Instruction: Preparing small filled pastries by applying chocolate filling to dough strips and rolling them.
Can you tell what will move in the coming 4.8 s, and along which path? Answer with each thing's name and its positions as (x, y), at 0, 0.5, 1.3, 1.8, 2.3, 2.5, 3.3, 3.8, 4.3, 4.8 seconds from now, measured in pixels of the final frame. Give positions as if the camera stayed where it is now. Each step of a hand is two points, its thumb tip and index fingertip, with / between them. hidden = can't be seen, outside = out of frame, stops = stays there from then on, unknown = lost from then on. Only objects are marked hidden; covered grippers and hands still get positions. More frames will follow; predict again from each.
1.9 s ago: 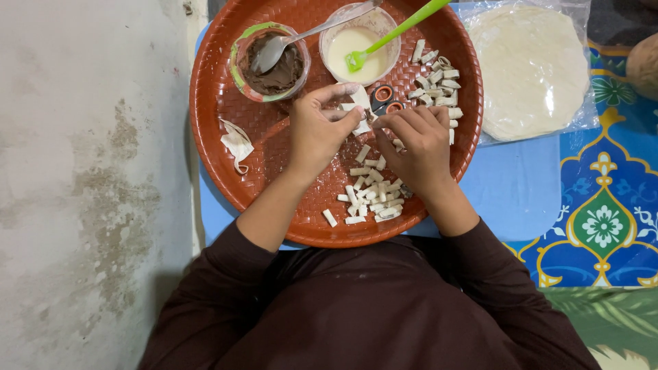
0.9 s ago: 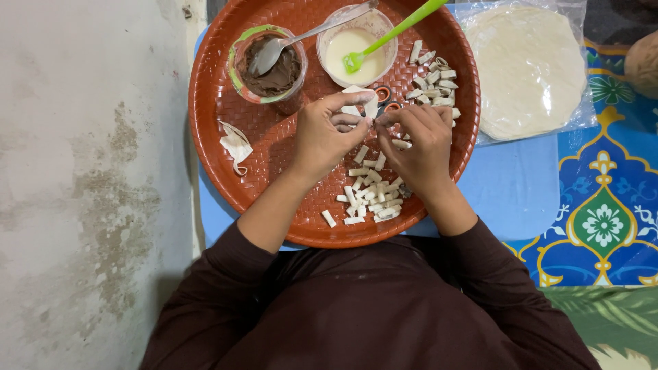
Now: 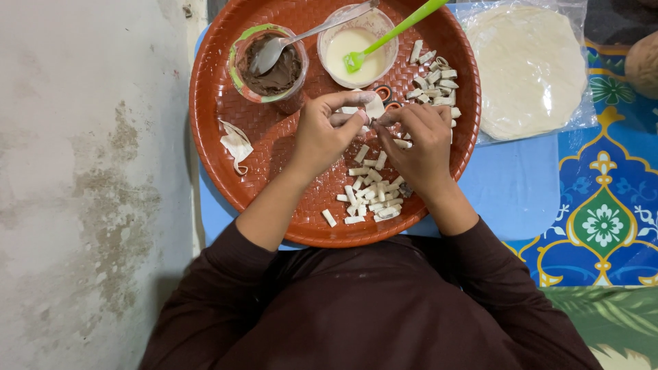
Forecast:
left hand: (361, 115)/(368, 97) (349, 106)/(359, 92) (356, 108)/(366, 96) (361, 112)/(365, 97) (367, 117)/(375, 101) stops

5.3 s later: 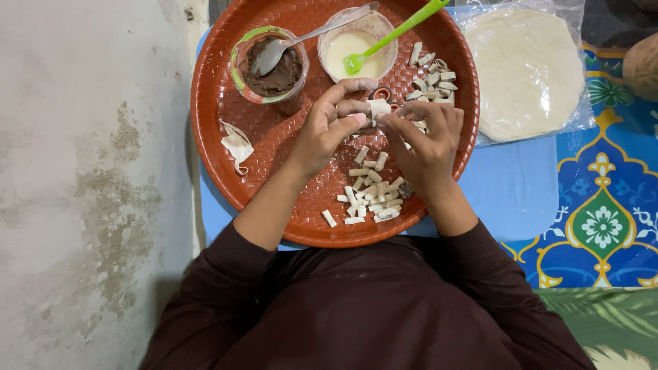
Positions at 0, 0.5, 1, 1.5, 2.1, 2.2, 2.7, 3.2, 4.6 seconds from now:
small white dough strip: (378, 110) (377, 110) (376, 115) (376, 119) (365, 129) (364, 129) (360, 104) (351, 89) (349, 106)
green silicone pastry brush: (396, 35) (396, 35) (396, 35) (396, 35) (396, 35) (396, 35) (396, 35) (396, 35) (415, 51)
clear plastic cup of white batter: (358, 48) (358, 48) (358, 48) (358, 48) (358, 48) (358, 48) (358, 48) (354, 51) (366, 68)
left hand: (363, 118)/(373, 86) (359, 115)/(364, 81) (356, 112)/(355, 76) (375, 128)/(356, 72) (366, 133)/(348, 68) (367, 136)/(347, 69) (353, 111)/(338, 76) (348, 99)/(336, 79) (337, 112)/(329, 87)
right hand: (385, 115)/(384, 119) (386, 116)/(386, 120) (386, 114)/(385, 121) (383, 115)/(381, 118) (370, 150)/(365, 121) (369, 145)/(365, 120) (403, 78)/(425, 41) (390, 53)/(393, 37) (419, 48)/(419, 43)

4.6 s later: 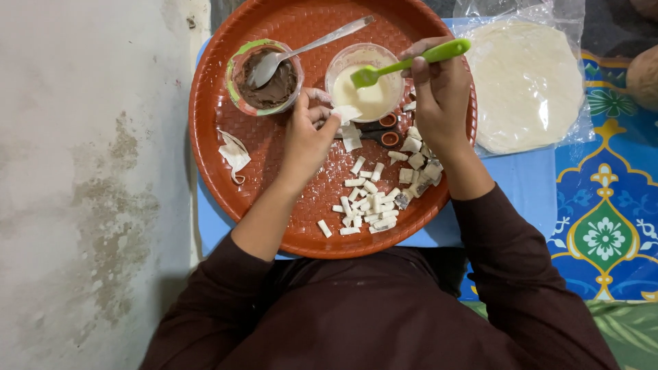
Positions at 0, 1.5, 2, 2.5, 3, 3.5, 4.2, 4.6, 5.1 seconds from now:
small white dough strip: (347, 114) (337, 109) (336, 104) (339, 109) (341, 117) (342, 113) (342, 112) (339, 115) (337, 116)
left hand: (335, 120)/(328, 95) (335, 108)/(325, 96) (334, 107)/(323, 99) (337, 110)/(323, 92) (340, 123)/(334, 117) (340, 125)/(328, 113) (343, 120)/(325, 113) (344, 120)/(317, 104) (347, 117)/(320, 101)
right hand: (414, 59)/(414, 54) (420, 50)/(417, 51) (426, 45)/(424, 41) (443, 49)/(485, 13) (355, 115)/(353, 112) (357, 117)/(358, 112) (355, 116)/(361, 114) (350, 121)/(339, 108) (356, 123)/(340, 109)

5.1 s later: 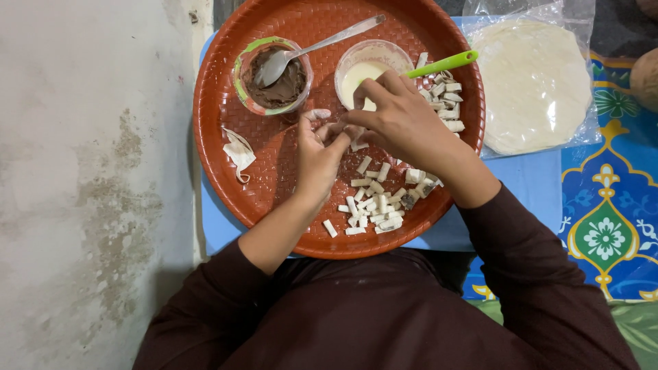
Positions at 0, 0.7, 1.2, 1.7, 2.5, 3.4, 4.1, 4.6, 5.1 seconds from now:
small white dough strip: (347, 125) (357, 124) (363, 127) (366, 131) (366, 129) (366, 128) (343, 189) stops
left hand: (359, 127)/(330, 110) (355, 130)/(332, 111) (363, 131)/(337, 108) (365, 133)/(343, 112) (365, 130)/(346, 114) (359, 128)/(337, 108) (347, 198)/(360, 168) (352, 146)/(355, 135) (348, 127)/(347, 126)
right hand: (366, 133)/(351, 119) (360, 140)/(366, 125) (367, 134)/(371, 129) (367, 137)/(372, 129) (368, 137)/(374, 130) (374, 135)/(384, 130) (408, 111)/(432, 93) (399, 116)/(412, 107) (382, 128)/(386, 121)

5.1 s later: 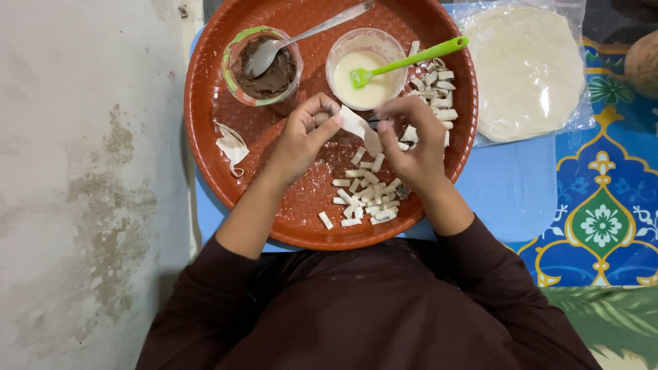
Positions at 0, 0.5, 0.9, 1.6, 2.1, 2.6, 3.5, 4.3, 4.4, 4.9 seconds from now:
small white dough strip: (359, 126) (352, 117) (358, 116) (369, 145) (368, 136) (356, 137) (340, 131) (337, 131) (337, 130) (338, 120)
metal spoon: (300, 37) (300, 37) (300, 37) (300, 37) (300, 37) (300, 37) (282, 33) (287, 50) (289, 48) (361, 16)
left hand: (341, 118)/(340, 117) (336, 113)/(336, 109) (336, 114)/(337, 94) (359, 137)/(369, 128) (356, 154)/(359, 140) (352, 142)/(356, 123) (338, 128)/(338, 109) (331, 125)/(332, 110) (331, 124)/(332, 110) (327, 121)/(331, 103)
right hand: (376, 119)/(380, 112) (396, 118)/(368, 121) (374, 123)/(385, 100) (372, 132)/(384, 94) (387, 116)/(413, 77) (374, 101)/(385, 56) (281, 40)/(296, 26) (287, 57)/(294, 46) (281, 55)/(295, 42) outside

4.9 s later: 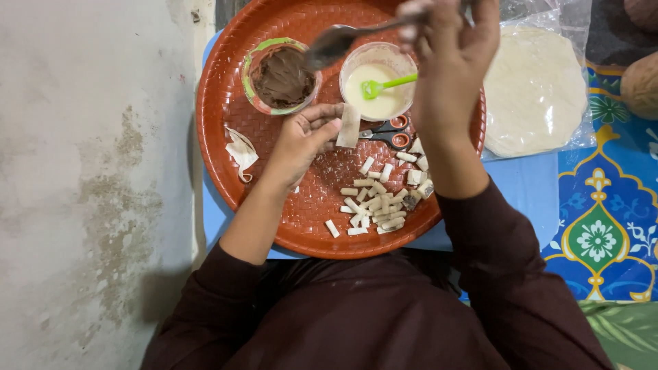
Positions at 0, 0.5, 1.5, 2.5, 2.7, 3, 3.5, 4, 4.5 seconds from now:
small white dough strip: (349, 126) (353, 125) (353, 124) (354, 125) (353, 123) (357, 123) (360, 128) stops
metal spoon: (378, 28) (409, 122) (424, 126) (317, 53) stops
left hand: (337, 127)/(342, 110) (339, 122)/(347, 109) (334, 123)/(344, 107) (336, 124)/(345, 108) (336, 119)/(343, 109) (341, 116)/(347, 110) (349, 118)/(346, 117) (355, 127)/(352, 125) (353, 127)/(354, 125)
right hand: outside (460, 107)/(458, 104) (477, 112)/(476, 109) (396, 84)/(412, 55) (378, 138)/(374, 134) (371, 137)/(370, 141) (372, 136)/(372, 136) (375, 130)/(380, 130) (375, 130)/(373, 130)

